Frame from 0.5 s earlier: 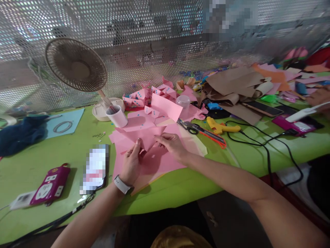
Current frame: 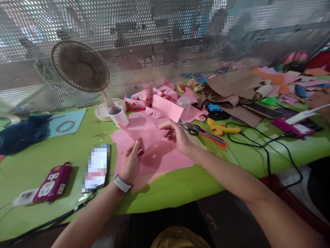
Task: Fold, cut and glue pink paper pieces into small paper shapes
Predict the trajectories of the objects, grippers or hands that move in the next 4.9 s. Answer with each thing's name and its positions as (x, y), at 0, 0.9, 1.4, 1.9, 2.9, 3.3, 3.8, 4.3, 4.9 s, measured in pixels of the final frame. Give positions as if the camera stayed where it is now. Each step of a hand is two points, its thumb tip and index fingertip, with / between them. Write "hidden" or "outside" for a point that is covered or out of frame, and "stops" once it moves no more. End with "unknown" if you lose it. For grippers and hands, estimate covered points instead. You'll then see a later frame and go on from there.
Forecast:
folded pink paper: (147, 136) (146, 139) (152, 129) (141, 131) (142, 132) (141, 132) (141, 131) (143, 132) (144, 133)
black-handled scissors: (190, 128) (190, 128) (190, 128) (190, 128) (190, 128) (190, 128) (190, 128) (190, 129) (177, 130)
left hand: (141, 140)/(143, 146) (142, 149)/(143, 145) (148, 153)/(146, 138) (142, 140)/(144, 142) (141, 140)/(142, 141) (142, 139)/(143, 141) (141, 139)/(143, 141) (142, 142)/(145, 144) (141, 142)/(143, 147)
right hand: (170, 120)/(165, 127) (158, 133)/(154, 152) (158, 133)/(159, 132) (159, 130)/(161, 131) (203, 136)/(204, 133) (205, 138)/(204, 130) (199, 131)/(199, 127) (196, 134)/(198, 133) (170, 138)/(176, 132)

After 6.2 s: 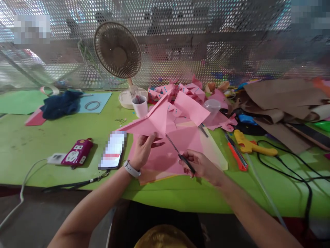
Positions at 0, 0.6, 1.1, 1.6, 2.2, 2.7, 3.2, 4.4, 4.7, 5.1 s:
folded pink paper: (151, 122) (154, 124) (154, 124) (154, 124) (154, 124) (155, 124) (155, 124) (156, 124) stops
left hand: (158, 133)/(158, 137) (162, 135)/(161, 141) (162, 136)/(162, 141) (162, 136)/(162, 141) (162, 136)/(163, 142) (162, 136)/(162, 141) (161, 136)/(162, 141) (162, 138)/(164, 144) (162, 138)/(162, 143) (165, 140)/(165, 147)

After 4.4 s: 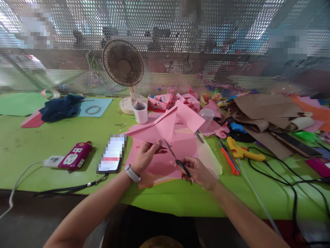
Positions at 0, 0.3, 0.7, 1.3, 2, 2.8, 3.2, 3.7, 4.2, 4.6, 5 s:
folded pink paper: (157, 128) (156, 128) (158, 128) (157, 130) (157, 132) (159, 136) (162, 139) stops
left hand: (162, 141)/(163, 148) (162, 141)/(161, 147) (165, 143)/(164, 150) (156, 139)/(156, 146) (158, 141)/(159, 149) (160, 144)/(161, 152) (162, 147)/(162, 154) (163, 147)/(165, 154) (165, 149)/(165, 158) stops

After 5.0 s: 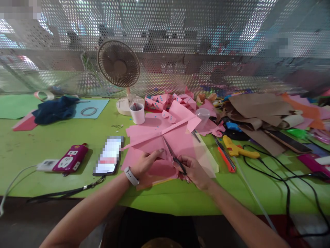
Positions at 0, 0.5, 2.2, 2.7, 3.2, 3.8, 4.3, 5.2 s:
folded pink paper: (160, 140) (161, 140) hidden (160, 141) (157, 138) (164, 144) (166, 148) (167, 149)
black-handled scissors: (174, 158) (175, 158) (173, 159) (174, 159) (192, 152) (206, 156) stops
right hand: (171, 164)/(176, 167) (172, 163)/(174, 167) (171, 165)/(175, 168) (170, 167)/(176, 168) (189, 160)/(191, 159) (204, 162)/(211, 159) (201, 156)/(196, 146) (175, 158)/(176, 158)

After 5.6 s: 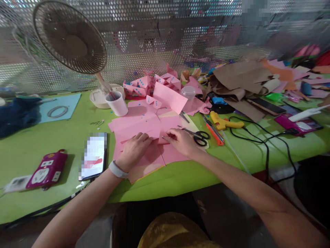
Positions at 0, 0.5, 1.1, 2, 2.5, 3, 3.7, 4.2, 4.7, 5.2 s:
left hand: (150, 143)/(151, 143) (151, 139)/(152, 140) (153, 149)/(157, 143) (153, 151)/(157, 145) (159, 156)/(162, 150) (161, 159)/(164, 149) (161, 161)/(163, 151) (162, 160)/(165, 151) stops
right hand: (163, 137)/(165, 137) (163, 142)/(160, 140) (164, 140)/(162, 137) (164, 140)/(161, 137) (163, 140)/(161, 137) (164, 141)/(161, 137) (163, 141)/(162, 136) (167, 139)/(169, 137) (167, 150)/(174, 150) (167, 149)/(175, 148)

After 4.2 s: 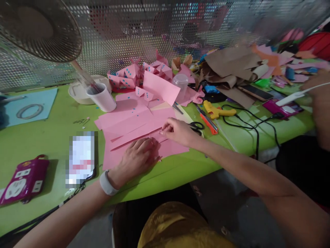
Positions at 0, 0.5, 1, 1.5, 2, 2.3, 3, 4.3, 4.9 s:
left hand: (158, 156)/(160, 145) (157, 155)/(160, 146) (157, 157)/(159, 148) (165, 145)/(152, 156) (159, 149)/(145, 161) (138, 138)/(137, 146) (141, 147)/(144, 136) (148, 154)/(150, 137) (150, 154)/(149, 138)
right hand: (160, 133)/(163, 131) (162, 144)/(169, 143) (162, 144)/(170, 142) (162, 145)/(170, 143) (165, 146)/(172, 142) (167, 140)/(175, 140) (158, 153)/(168, 153) (156, 144)/(155, 143) (155, 144)/(159, 147)

